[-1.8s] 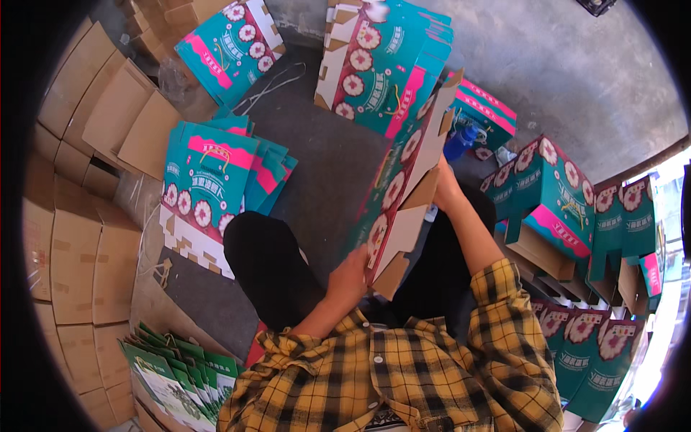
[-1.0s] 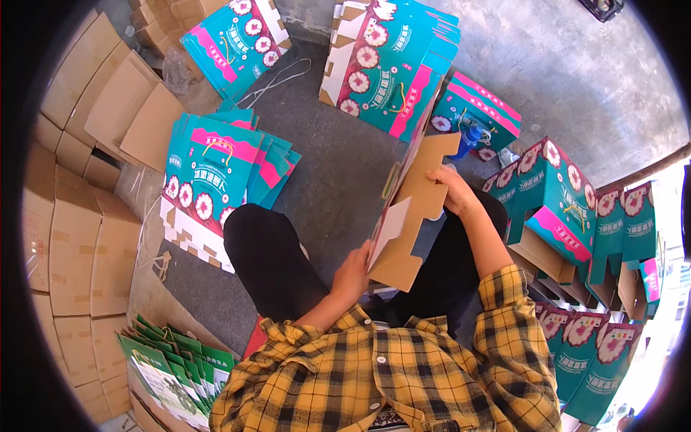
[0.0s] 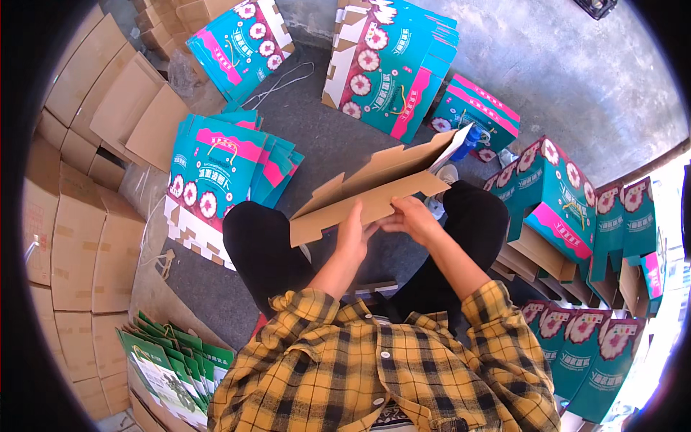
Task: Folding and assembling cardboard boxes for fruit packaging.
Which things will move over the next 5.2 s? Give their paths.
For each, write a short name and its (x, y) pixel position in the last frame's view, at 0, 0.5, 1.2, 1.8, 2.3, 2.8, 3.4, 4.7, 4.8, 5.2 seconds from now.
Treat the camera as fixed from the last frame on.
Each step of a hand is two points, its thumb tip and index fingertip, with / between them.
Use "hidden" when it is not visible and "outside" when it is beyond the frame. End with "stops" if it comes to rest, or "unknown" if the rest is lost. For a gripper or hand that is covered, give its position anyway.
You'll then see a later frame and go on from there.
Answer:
teal and pink fruit box: (376, 189) (380, 191) (391, 188) (397, 176) (393, 180) (396, 179) (394, 176) (366, 185) stops
left hand: (358, 194)/(366, 192) (368, 186)/(373, 183) (413, 215)/(371, 161) (353, 228)/(359, 198) (371, 241)/(379, 204) (382, 239)/(386, 200) (365, 247)/(368, 228) (326, 240)/(340, 225) (323, 238)/(337, 226) (325, 215)/(308, 198)
right hand: (395, 197)/(388, 198) (435, 177)/(437, 163) (403, 174)/(410, 183) (432, 138)/(438, 154) (419, 142)/(427, 154) (420, 141)/(427, 151) (420, 142)/(425, 153) (432, 139)/(423, 147) (423, 143)/(412, 159) (416, 150)/(411, 161)

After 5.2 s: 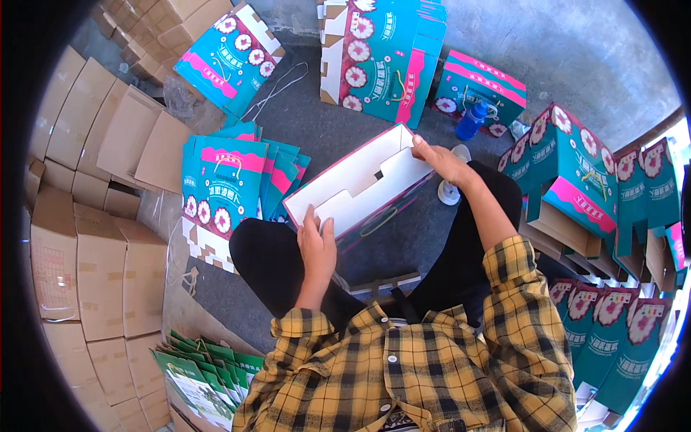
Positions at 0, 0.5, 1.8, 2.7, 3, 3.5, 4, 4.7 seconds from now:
teal and pink fruit box: (363, 186) (364, 186) (373, 208) (376, 194) (385, 200) (379, 192) (379, 191) (378, 197)
left hand: (330, 221)/(311, 206) (357, 225)/(336, 203) (288, 204)/(312, 207) (296, 201)/(314, 202) (323, 200)/(320, 200) (340, 204)/(330, 202) (334, 204)/(328, 200) (314, 205)/(316, 202)
right hand: (413, 140)/(411, 151) (401, 198)/(386, 169) (426, 140)/(413, 155) (436, 141)/(425, 156) (434, 168)/(435, 164) (421, 173)/(424, 174) (422, 128)/(432, 142) (418, 181)/(403, 149)

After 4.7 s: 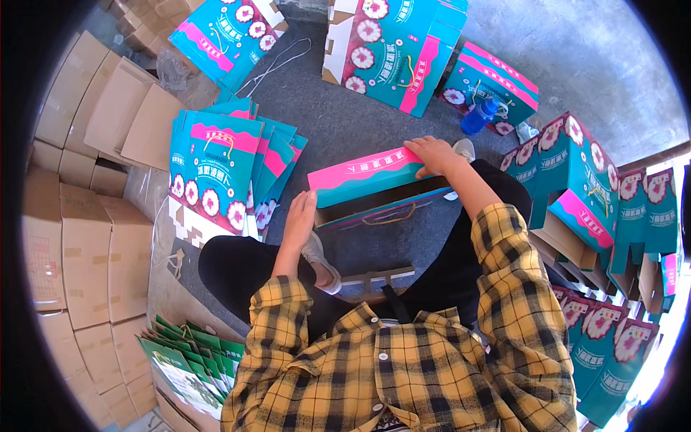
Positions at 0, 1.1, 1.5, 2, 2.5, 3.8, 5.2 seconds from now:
teal and pink fruit box: (378, 188) (381, 187) (379, 186) (388, 161) (576, 162) (600, 174) (607, 172)
left hand: (310, 193)/(312, 188) (335, 212)/(309, 180) (335, 213)/(316, 180) (336, 187)/(310, 162) (537, 185)/(542, 142) (565, 194)/(575, 158) (245, 237)/(246, 225)
right hand: (420, 173)/(407, 139) (423, 143)/(422, 123) (437, 177)/(448, 169) (449, 150)/(460, 129) (607, 232)/(618, 220) (597, 162)/(611, 146) (460, 148)/(456, 129)

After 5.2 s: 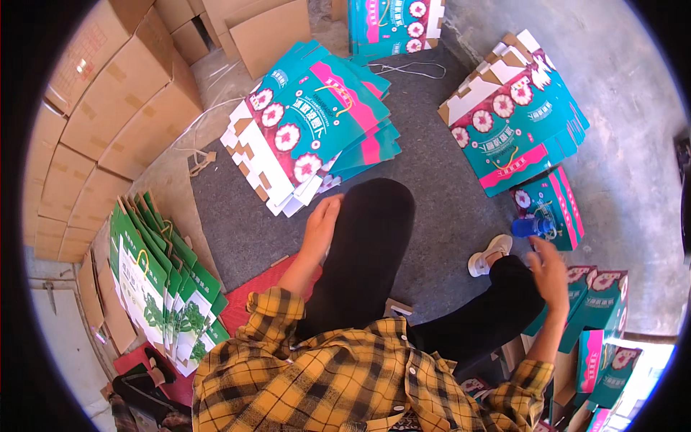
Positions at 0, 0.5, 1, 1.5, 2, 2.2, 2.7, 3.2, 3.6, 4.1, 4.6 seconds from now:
teal and pink fruit box: (302, 127) (306, 124) (311, 123) (300, 107) (437, 80) (498, 165) (495, 248) (511, 251) (497, 228) (488, 218) (485, 224)
left hand: (341, 200)/(343, 189) (317, 166)/(323, 170) (313, 159)/(325, 167) (303, 135)/(303, 132) (431, 189)/(429, 166) (446, 251)/(451, 231) (434, 282)/(451, 268) (436, 271)/(449, 252) (422, 244)/(407, 223) (459, 217)/(462, 220) (477, 212)/(478, 210)
right hand: (540, 256)/(544, 241) (493, 256)/(496, 249) (493, 257)/(497, 251) (495, 258)/(498, 249) (528, 231)/(526, 224) (546, 230)/(526, 219) (537, 247)/(525, 237) (538, 247)/(530, 236) (517, 230)/(513, 219) (499, 234)/(491, 228) (527, 260)/(535, 254)

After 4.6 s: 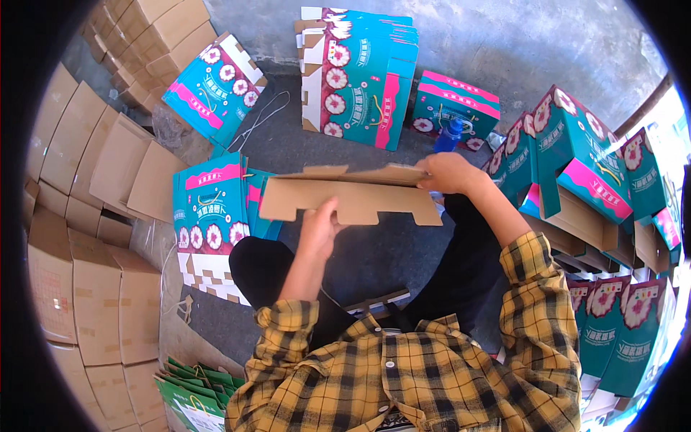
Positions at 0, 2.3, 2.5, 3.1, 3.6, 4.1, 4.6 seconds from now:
teal and pink fruit box: (351, 194) (380, 193) (379, 194) (379, 193) (382, 201) (385, 197) (377, 200)
left hand: (333, 194)/(340, 189) (375, 259)/(370, 221) unknown
right hand: (424, 180)/(429, 167) (395, 161)/(395, 166) (395, 161)/(395, 165) (395, 149)/(390, 135) (393, 122)/(392, 110) (382, 148)/(388, 131) (387, 149)/(392, 131)

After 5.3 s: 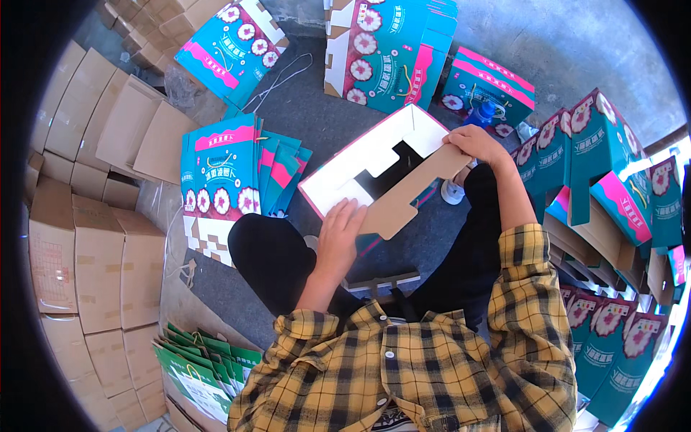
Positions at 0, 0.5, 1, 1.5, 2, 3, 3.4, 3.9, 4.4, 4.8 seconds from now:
teal and pink fruit box: (383, 175) (370, 177) (374, 178) (375, 177) (379, 178) (366, 192) (392, 202) (389, 194) (378, 180) (378, 180)
left hand: (352, 225)/(363, 205) (335, 207)/(319, 187) (361, 214)/(350, 189) (362, 214)/(352, 193) (293, 176)/(297, 175) (283, 184)/(303, 176) (293, 184)/(318, 189) (329, 192)/(313, 191) (326, 184)/(328, 182) (332, 184)/(328, 188)
right hand: (451, 135)/(446, 137) (446, 164)/(444, 161) (409, 195)/(394, 162) (408, 195)/(399, 175) (445, 116)/(443, 128) (444, 126)/(434, 132) (444, 132)/(439, 152) (442, 122)/(442, 128) (423, 130)/(438, 107) (426, 140)/(426, 132)

